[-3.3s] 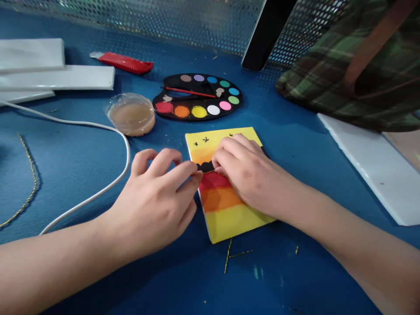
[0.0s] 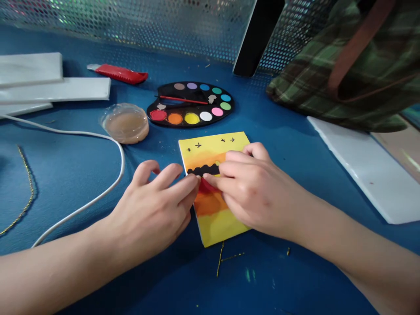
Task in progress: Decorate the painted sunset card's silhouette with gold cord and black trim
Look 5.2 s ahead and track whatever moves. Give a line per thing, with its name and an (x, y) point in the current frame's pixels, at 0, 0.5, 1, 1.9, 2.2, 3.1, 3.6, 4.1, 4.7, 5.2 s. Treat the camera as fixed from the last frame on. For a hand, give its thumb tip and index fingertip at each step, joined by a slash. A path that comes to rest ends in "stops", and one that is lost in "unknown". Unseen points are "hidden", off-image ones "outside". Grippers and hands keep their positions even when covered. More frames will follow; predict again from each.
short gold cord piece: (201, 177) (201, 178) (203, 180) (205, 180) (201, 178) (198, 177) (192, 178) stops
left hand: (189, 192)/(193, 190) (189, 195)/(193, 191) (188, 198)/(196, 186) (185, 195)/(199, 178) (179, 194)/(192, 175) (196, 195)/(186, 153) (207, 239)/(186, 151) stops
right hand: (218, 179)/(224, 195) (232, 200)/(225, 213) outside/(377, 238) (265, 208)/(257, 211) (223, 168)/(212, 176) (215, 167)/(205, 179) (193, 168)/(195, 180) (193, 169)/(195, 184) (193, 167)/(196, 178) (188, 173)/(193, 179)

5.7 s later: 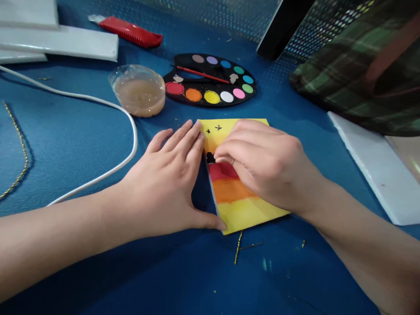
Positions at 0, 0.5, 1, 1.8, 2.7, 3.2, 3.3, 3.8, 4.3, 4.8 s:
right hand: (224, 149)/(221, 164) (222, 150)/(220, 166) (232, 144)/(226, 165) (225, 149)/(221, 165) (231, 147)/(226, 166) (229, 149)/(222, 164) (228, 151)/(221, 165) (236, 142)/(224, 162) (225, 151)/(219, 157) (230, 151)/(218, 160)

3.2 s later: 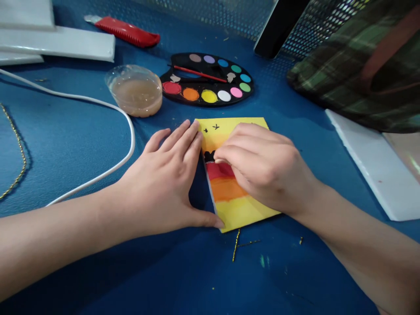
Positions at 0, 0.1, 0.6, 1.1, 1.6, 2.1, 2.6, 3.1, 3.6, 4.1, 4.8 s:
left hand: (224, 225)/(204, 133) (224, 223)/(205, 134) (221, 222)/(203, 133) (222, 220)/(205, 133) (222, 219)/(205, 135) (211, 195)/(218, 162) (206, 193)/(216, 165) (207, 194)/(219, 170) (207, 189)/(219, 168) (208, 189)/(217, 167) (210, 187)/(214, 169)
right hand: (226, 147)/(220, 162) (225, 150)/(219, 163) (233, 141)/(221, 160) (222, 149)/(217, 155) (227, 150)/(215, 159) (225, 154)/(221, 166) (228, 152)/(225, 164) (227, 154)/(225, 165) (228, 154)/(225, 163) (234, 153)/(233, 164) (235, 157)/(235, 163)

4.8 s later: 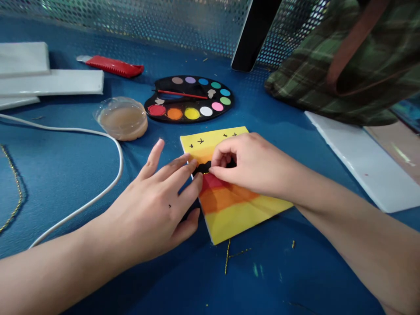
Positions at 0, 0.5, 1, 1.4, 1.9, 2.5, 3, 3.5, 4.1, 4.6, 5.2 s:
left hand: (194, 201)/(199, 182) (195, 202)/(202, 181) (197, 199)/(205, 179) (199, 201)/(207, 179) (199, 205)/(208, 180) (201, 207)/(208, 180) stops
right hand: (219, 167)/(218, 174) (217, 168)/(218, 176) (218, 168)/(217, 176) (220, 169)/(219, 176) (218, 169)/(218, 175) (224, 169)/(223, 174) (225, 170)/(223, 174) (224, 171)/(225, 175) (227, 170)/(225, 173) (227, 171)/(228, 171) (226, 170)/(228, 171)

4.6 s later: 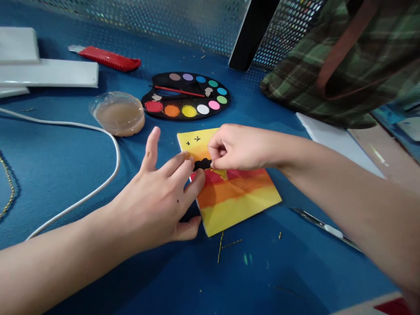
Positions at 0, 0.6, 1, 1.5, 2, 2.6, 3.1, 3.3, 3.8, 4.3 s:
left hand: (198, 203)/(202, 175) (199, 202)/(202, 174) (197, 202)/(201, 177) (198, 201)/(202, 176) (193, 192)/(194, 179) (190, 195)/(199, 177) (191, 192)/(198, 178) (190, 193)/(199, 177) (190, 193)/(199, 177) (185, 192)/(196, 179)
right hand: (222, 168)/(223, 168) (221, 167)/(223, 168) (222, 166)/(224, 168) (221, 166)/(222, 167) (208, 164)/(218, 168) stops

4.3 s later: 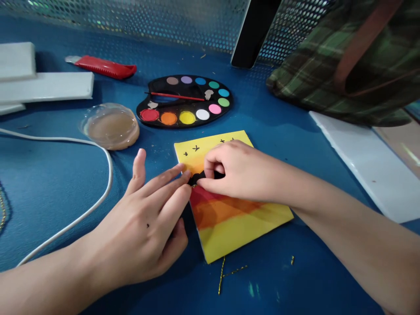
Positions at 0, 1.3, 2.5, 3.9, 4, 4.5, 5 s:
painted sunset card: (224, 189) (224, 189) (252, 163) (219, 203) (219, 199) (215, 200) (226, 225)
short gold cord piece: (196, 186) (186, 193) stops
short gold cord piece: (222, 276) (222, 276) (222, 276) (222, 276) (227, 267) (250, 227) (269, 193)

